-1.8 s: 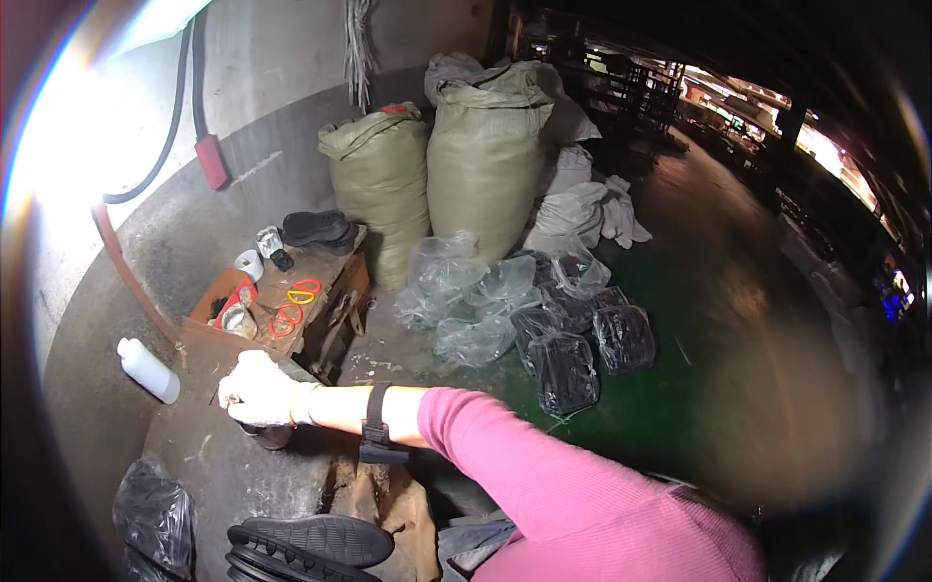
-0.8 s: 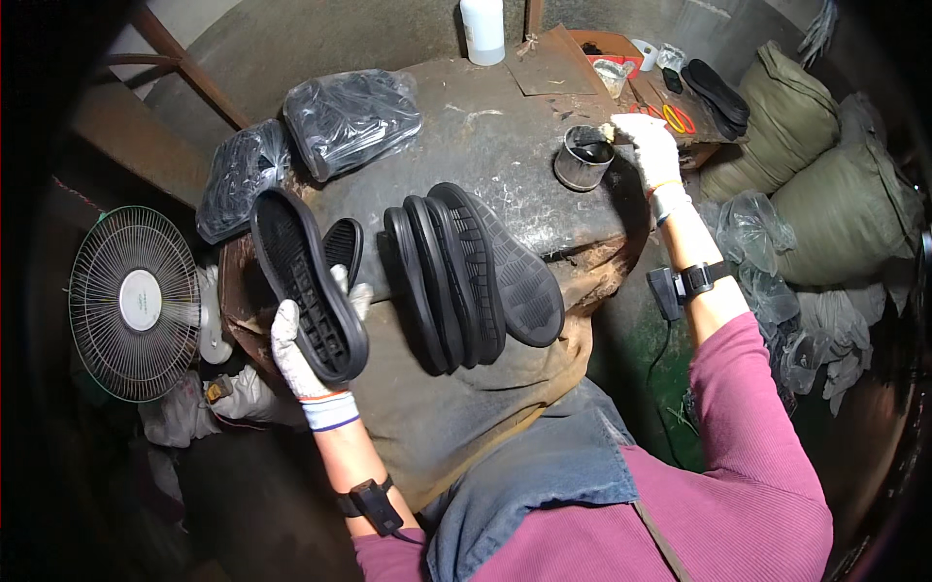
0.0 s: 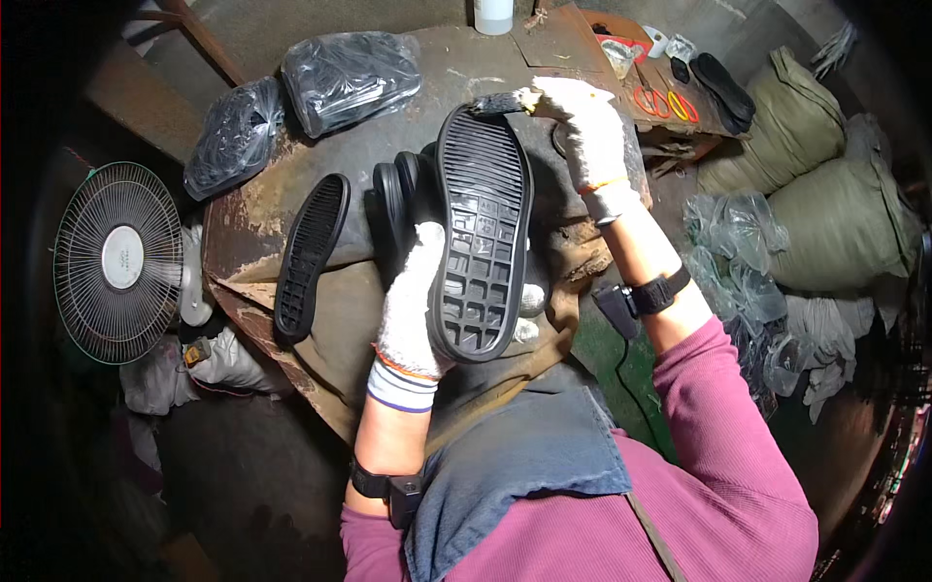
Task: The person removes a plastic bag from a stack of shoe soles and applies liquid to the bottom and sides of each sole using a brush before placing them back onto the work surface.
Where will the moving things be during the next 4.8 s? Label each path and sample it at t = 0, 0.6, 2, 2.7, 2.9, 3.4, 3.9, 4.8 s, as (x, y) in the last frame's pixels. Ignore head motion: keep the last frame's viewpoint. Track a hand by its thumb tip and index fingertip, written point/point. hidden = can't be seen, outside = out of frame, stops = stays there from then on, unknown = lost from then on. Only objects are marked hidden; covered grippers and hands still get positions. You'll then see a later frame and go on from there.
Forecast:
small brush with wooden handle: (524, 100) (478, 263) (513, 122) (455, 209) (456, 274) (463, 294) (453, 174) (372, 141)
black rubber shoe sole: (482, 233) (437, 211) (464, 242) (443, 248) (424, 233) (380, 209) (423, 248) hidden
left hand: (405, 233)/(484, 224) (381, 217)/(443, 194) (400, 238)/(483, 229) (393, 248)/(460, 219) (376, 255)/(440, 215) (328, 248)/(392, 219) (414, 296)/(422, 265) outside
right hand: (546, 112)/(526, 92) (487, 262)/(474, 245) (508, 136)/(505, 118) (473, 220)/(461, 207) (465, 290)/(445, 273) (477, 314)/(465, 298) (454, 182)/(445, 170) (415, 121)/(378, 109)

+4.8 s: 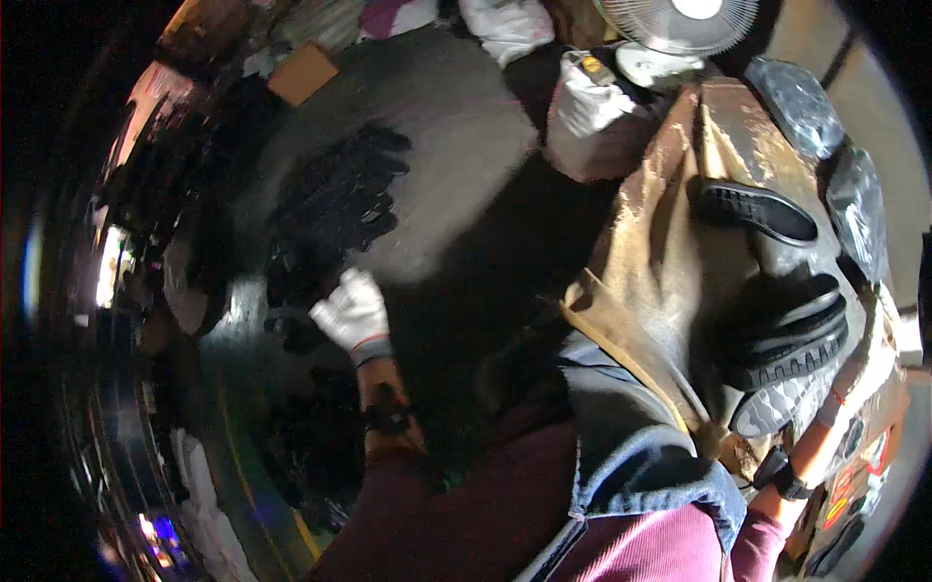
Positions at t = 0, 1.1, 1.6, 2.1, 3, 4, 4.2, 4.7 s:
small brush with wooden handle: (868, 298) (847, 446) (849, 483) (871, 360) (808, 372) (871, 354) (862, 365) (842, 335)
black rubber shoe sole: (754, 210) (765, 216) (829, 284) (801, 344) (816, 323) (790, 342) stops
left hand: (331, 311)/(348, 274) (748, 206)/(757, 211) (816, 245)/(847, 307) (803, 295)/(810, 352) (811, 291)/(817, 305) (801, 292)/(810, 349) stops
right hand: (878, 331)/(883, 302) (846, 446)/(844, 447) (845, 496)/(851, 488) (871, 376)/(878, 363) (807, 377)/(813, 367) (866, 351)/(871, 346) (858, 366)/(863, 363) (836, 347)/(841, 334)

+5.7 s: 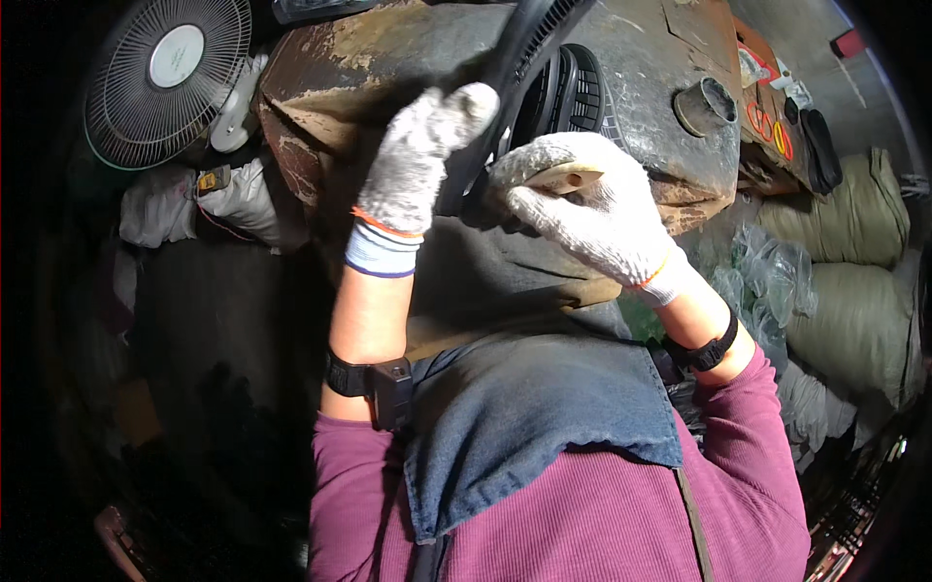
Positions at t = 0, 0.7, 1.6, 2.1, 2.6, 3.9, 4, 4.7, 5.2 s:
small brush with wooden handle: (527, 186) (651, 72) (721, 110) (733, 112) (736, 115) (661, 31) (653, 28) (581, 173) (626, 131)
black rubber shoe sole: (502, 84) (299, 337) hidden hidden hidden hidden hidden hidden hidden
black rubber shoe sole: (531, 55) (531, 55) (507, 126) (473, 102) (419, 114) (587, 96) (585, 103) (543, 106) (561, 101)
left hand: (467, 128)/(483, 95) (277, 377)/(326, 342) (510, 159)/(474, 117) (457, 122)/(452, 98) (430, 122)/(449, 97) (498, 79)/(594, 102) (495, 92)/(590, 118) (485, 107)/(563, 110) (479, 97)/(516, 96)
right hand: (524, 196)/(519, 172) (687, 81)/(671, 68) (718, 106)/(718, 107) (742, 115)/(739, 108) (751, 123)/(746, 112) (682, 50)/(672, 33) (681, 44)/(667, 27) (590, 173)/(586, 146) (627, 144)/(624, 132)

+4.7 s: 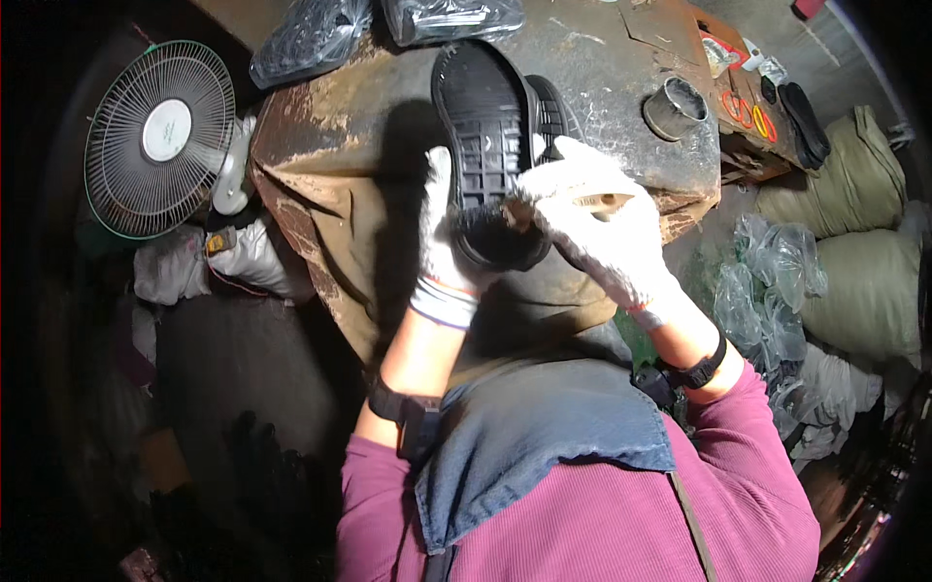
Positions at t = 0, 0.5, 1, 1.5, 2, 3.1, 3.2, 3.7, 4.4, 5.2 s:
small brush with wooden handle: (533, 212) (570, 160) (577, 96) (570, 92) (553, 92) (483, 222) (492, 160) (505, 216) (512, 70) (674, 60)
black rubber shoe sole: (488, 153) (498, 147) (515, 176) (511, 194) (508, 204) (434, 150) (438, 157) (441, 148) (485, 192) (458, 188)
left hand: (440, 160)/(516, 146) (425, 158)/(465, 144) (454, 170)/(526, 192) (450, 180)/(538, 179) (447, 182)/(538, 188) (431, 191)/(429, 170) (436, 187)/(434, 167) (418, 180)/(449, 182) (426, 197)/(512, 205) (396, 191)/(489, 181)
right hand: (541, 211)/(533, 184) (573, 174)/(568, 161) (576, 110)/(566, 94) (565, 106)/(557, 83) (552, 104)/(546, 84) (481, 241)/(472, 214) (486, 179)/(480, 158) (493, 225)/(489, 205) (500, 73)/(500, 60) (685, 66)/(686, 49)

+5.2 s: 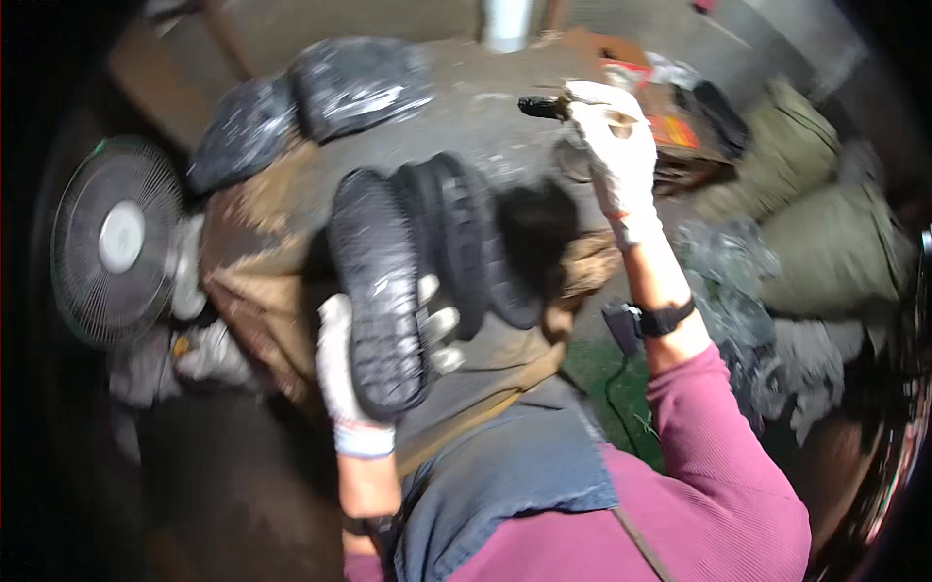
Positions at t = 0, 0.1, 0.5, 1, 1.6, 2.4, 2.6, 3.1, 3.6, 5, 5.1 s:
small brush with wooden handle: (565, 108) (603, 103) (619, 136) (548, 112) (483, 139) (457, 312) (429, 294) (458, 162) (434, 146) (389, 321) (402, 265)
black rubber shoe sole: (379, 291) (374, 292) (392, 247) (439, 237) (437, 256) (346, 226) (368, 223) (405, 239) (420, 271) (277, 360) (256, 415)
left hand: (329, 297)/(410, 271) (320, 310)/(397, 279) (337, 262)/(409, 241) (377, 233)/(456, 223) (378, 253)/(457, 246) (287, 257)/(370, 215) (322, 243)/(377, 224) (367, 264)/(404, 249) (365, 276)/(446, 269) (257, 381)/(280, 332) (247, 438)/(251, 390)
right hand: (576, 111)/(575, 92) (611, 100)/(610, 88) (621, 131)/(616, 120) (568, 116)/(555, 102) (491, 142)/(487, 126) (480, 333)/(454, 308) (436, 301)/(426, 283) (449, 171)/(448, 149) (425, 156)/(422, 142) (419, 330)/(401, 305) (431, 270)/(417, 250)

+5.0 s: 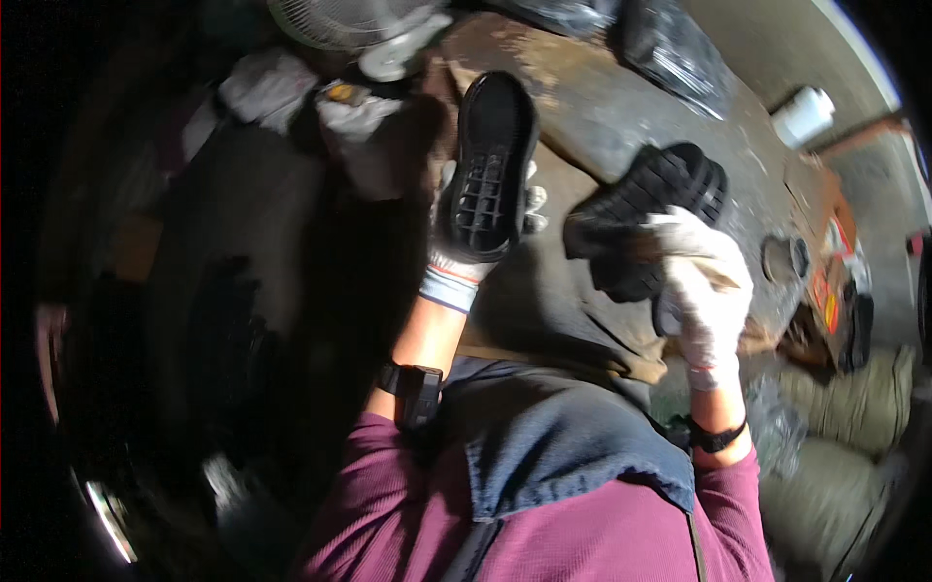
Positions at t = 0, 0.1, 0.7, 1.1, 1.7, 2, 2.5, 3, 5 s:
small brush with wooden handle: (648, 236) (685, 212) (706, 140) (723, 199) (827, 279) (793, 254) (834, 256) (743, 196) (696, 204)
black rubber shoe sole: (488, 167) (405, 190) hidden hidden hidden hidden hidden hidden hidden
black rubber shoe sole: (619, 204) (619, 204) (619, 204) (619, 204) (583, 188) (574, 166) (619, 172) (624, 235) (602, 224)
left hand: (448, 165)/(516, 152) (373, 199)/(424, 167) (281, 578)/(252, 548) (389, 232)/(401, 211) (601, 254)/(611, 179) (599, 229)/(601, 172) (651, 155)/(709, 189) (645, 198)/(692, 246) (614, 195)/(672, 223)
right hand: (665, 264)/(668, 235) (704, 237)/(702, 214) (730, 177)/(717, 148) (748, 228)/(747, 213) (831, 288)/(834, 279) (796, 254)/(793, 258) (828, 273)/(833, 262) (755, 210)/(756, 191) (693, 220)/(694, 200)

